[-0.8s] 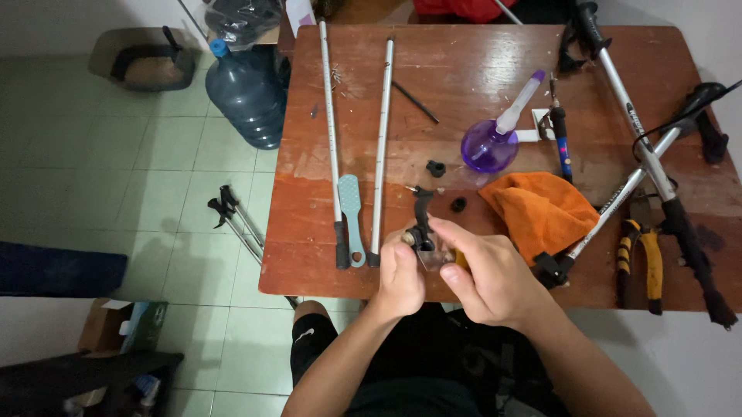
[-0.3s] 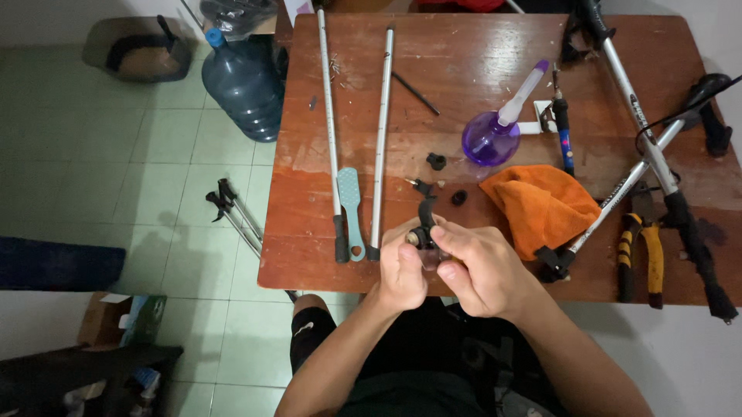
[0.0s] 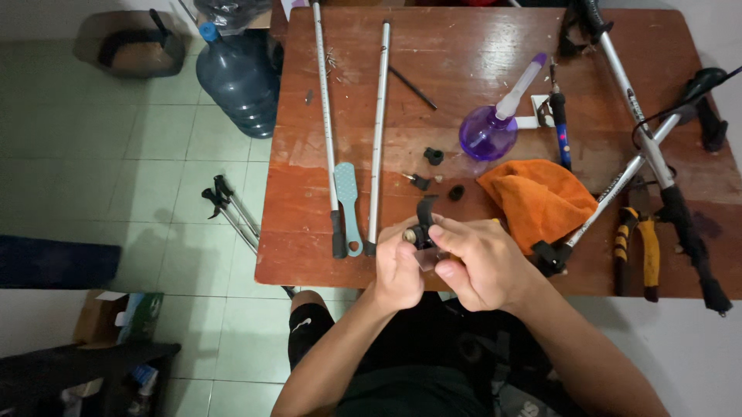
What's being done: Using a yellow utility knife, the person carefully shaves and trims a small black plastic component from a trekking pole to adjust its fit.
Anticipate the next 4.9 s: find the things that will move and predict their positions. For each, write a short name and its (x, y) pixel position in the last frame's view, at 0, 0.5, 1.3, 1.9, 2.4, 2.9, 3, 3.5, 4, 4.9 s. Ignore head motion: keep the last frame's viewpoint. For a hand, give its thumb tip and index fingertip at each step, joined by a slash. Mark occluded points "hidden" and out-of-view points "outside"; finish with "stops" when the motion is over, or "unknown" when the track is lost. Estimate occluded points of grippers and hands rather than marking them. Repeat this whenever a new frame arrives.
yellow utility knife: (448, 251) (514, 222) (460, 253) (448, 251) (450, 262) (449, 259) (450, 261) (450, 255) (463, 247) (443, 258)
left hand: (396, 237)/(436, 259) (405, 239)/(444, 266) (394, 245)/(440, 248) (401, 243)/(444, 253) (398, 249)/(445, 260) (409, 258)/(447, 266) (405, 247)/(444, 266) (411, 251)/(448, 267) (402, 224)/(449, 248) (402, 249)/(439, 264)
right hand: (444, 263)/(426, 224) (450, 256)/(427, 233) (458, 257)/(432, 216) (444, 256)/(425, 221) (451, 269)/(429, 231) (448, 265)/(423, 234) (448, 270)/(422, 236) (450, 257)/(429, 241) (451, 253)/(432, 216) (451, 269)/(420, 224)

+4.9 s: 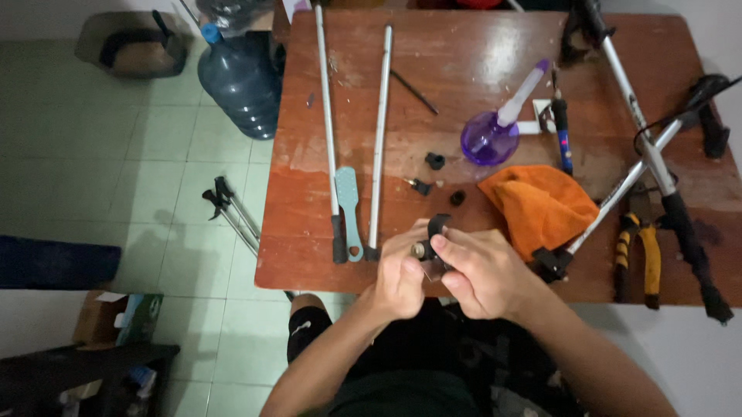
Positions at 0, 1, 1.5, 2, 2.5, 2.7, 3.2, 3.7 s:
yellow utility knife: (445, 266) (497, 227) (487, 221) (497, 256) (481, 250) (466, 237) (476, 238) (476, 238)
black plastic pole clamp with lever: (430, 243) (422, 231) (408, 222) (409, 226) (395, 216) (385, 217) (390, 235) (386, 248)
left hand: (404, 258)/(441, 272) (390, 234)/(429, 258) (397, 237)/(427, 245) (402, 253)/(420, 251) (381, 217)/(412, 234) (372, 213)/(407, 217) (390, 241)/(408, 246) (387, 269)/(393, 289)
right hand: (453, 278)/(422, 232) (497, 226)/(490, 209) (455, 220)/(468, 218) (456, 244)/(450, 229) (442, 238)/(449, 241) (446, 238)/(459, 219) (409, 259)/(407, 225) (390, 261)/(391, 241)

